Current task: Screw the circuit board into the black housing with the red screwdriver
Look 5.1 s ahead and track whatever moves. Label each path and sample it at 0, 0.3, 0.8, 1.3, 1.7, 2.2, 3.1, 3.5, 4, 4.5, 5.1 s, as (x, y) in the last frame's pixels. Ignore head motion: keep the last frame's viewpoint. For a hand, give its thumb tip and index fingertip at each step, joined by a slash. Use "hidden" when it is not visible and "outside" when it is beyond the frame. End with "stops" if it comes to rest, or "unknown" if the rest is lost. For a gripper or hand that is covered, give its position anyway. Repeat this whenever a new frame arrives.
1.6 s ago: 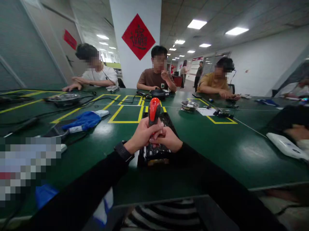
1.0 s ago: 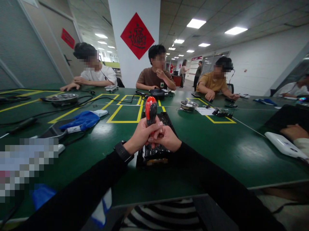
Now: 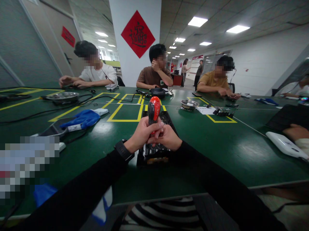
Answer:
left hand: (164, 124)/(159, 130) (164, 124)/(160, 129) (165, 125)/(163, 129) (165, 123)/(166, 125) (164, 123)/(167, 124) (164, 124)/(167, 126) (164, 125)/(165, 128) (165, 124)/(164, 127) (163, 122)/(159, 129) (164, 123)/(161, 128) (160, 120)/(164, 121)
right hand: (149, 145)/(156, 142) (149, 145)/(156, 143) (148, 145)/(156, 143) (150, 141)/(155, 141) (150, 143)/(156, 142) (149, 144)/(155, 140) (149, 145)/(157, 140) (149, 145)/(157, 140) (151, 138)/(154, 139) (151, 140)/(157, 140) (150, 137)/(153, 135)

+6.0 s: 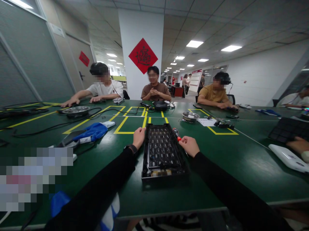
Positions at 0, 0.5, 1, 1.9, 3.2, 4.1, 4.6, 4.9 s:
left hand: (145, 128)/(143, 134) (142, 123)/(140, 128) (140, 128)/(139, 134) (144, 124)/(144, 129) (148, 132)/(144, 138) stops
right hand: (181, 142)/(182, 144) (180, 143)/(183, 146) (180, 143)/(182, 145) (179, 142)/(182, 146) (157, 146)/(159, 146) (167, 159)/(163, 160) (168, 166)/(167, 159) (167, 166)/(166, 162)

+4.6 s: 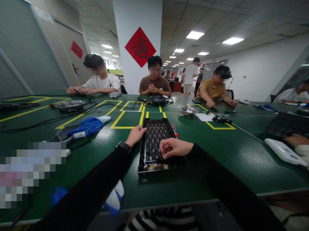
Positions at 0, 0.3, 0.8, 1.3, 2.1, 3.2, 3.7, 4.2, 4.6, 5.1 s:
left hand: (146, 128)/(142, 133) (146, 128)/(142, 133) (146, 128)/(142, 133) (146, 128)/(141, 133) (146, 128)/(142, 133) (146, 128)/(141, 133) (146, 128)/(142, 133) (146, 128)/(142, 133) (146, 128)/(142, 133) (149, 135)/(140, 138)
right hand: (164, 160)/(163, 153) (164, 160)/(163, 156) (164, 159)/(161, 160) (164, 160)/(160, 158) (163, 161)/(161, 156) (164, 161)/(162, 155) (163, 160)/(162, 156) (163, 161)/(161, 157) (174, 131)/(176, 131) (174, 133)/(178, 136)

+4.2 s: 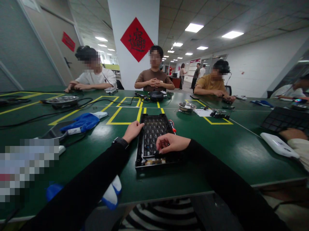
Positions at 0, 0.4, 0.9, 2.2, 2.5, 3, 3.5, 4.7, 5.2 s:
red and black screwdriver: (174, 130) (174, 130) (174, 130) (173, 107) (163, 108) (163, 112) (161, 108) (159, 116) (159, 115)
left hand: (143, 123)/(139, 128) (143, 123)/(139, 128) (146, 130)/(138, 134) (157, 118)/(153, 119) (164, 136)/(160, 140) (162, 136)/(158, 139) (168, 134)/(164, 131) (168, 140)/(162, 135) (168, 140)/(156, 135)
right hand: (161, 155)/(158, 151) (172, 126)/(174, 126) (172, 128)/(176, 131) (177, 107)/(169, 110) (164, 116)/(162, 113) (167, 116)/(163, 115) (164, 116)/(158, 113) (161, 124)/(158, 121) (162, 123)/(155, 120)

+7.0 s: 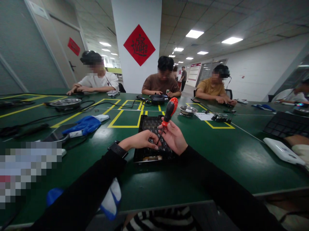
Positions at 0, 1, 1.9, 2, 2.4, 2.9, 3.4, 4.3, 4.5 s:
red and black screwdriver: (168, 116) (171, 127) stops
left hand: (159, 149)/(159, 148) (160, 135)/(158, 130) (160, 133)/(160, 129) (158, 132)/(160, 125) (156, 127)/(158, 125) (156, 126)/(157, 126) (156, 127)/(157, 127) (155, 127)/(157, 129) (155, 127)/(158, 129)
right hand: (167, 124)/(164, 119) (172, 129)/(174, 126) (161, 135)/(160, 135) (161, 134)/(160, 134) (159, 145)/(159, 144) (158, 151)/(157, 152) (157, 151)/(157, 151) (164, 129)/(163, 132) (172, 128)/(174, 127)

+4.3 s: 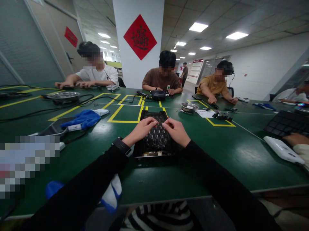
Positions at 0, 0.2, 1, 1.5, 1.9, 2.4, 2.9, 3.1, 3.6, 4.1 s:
red and black screwdriver: (173, 122) (172, 122) (177, 110) (169, 113) (171, 114) (175, 114) (177, 112) (175, 112) (173, 112) (172, 111)
left hand: (157, 122)/(159, 124) (156, 123)/(159, 125) (155, 123)/(158, 126) (167, 130)/(167, 138) (165, 135)/(164, 137) (164, 132)/(163, 136) (147, 117)/(142, 123) (145, 125)/(137, 128) (141, 125)/(137, 129) (161, 135)/(159, 136)
right hand: (165, 125)/(165, 128) (174, 124)/(175, 124) (179, 112)/(174, 114) (170, 118)/(166, 118) (170, 119)/(166, 117) (171, 119)/(167, 115) (175, 116)/(171, 114) (173, 117)/(169, 115) (171, 119)/(167, 116) (168, 122)/(164, 119)

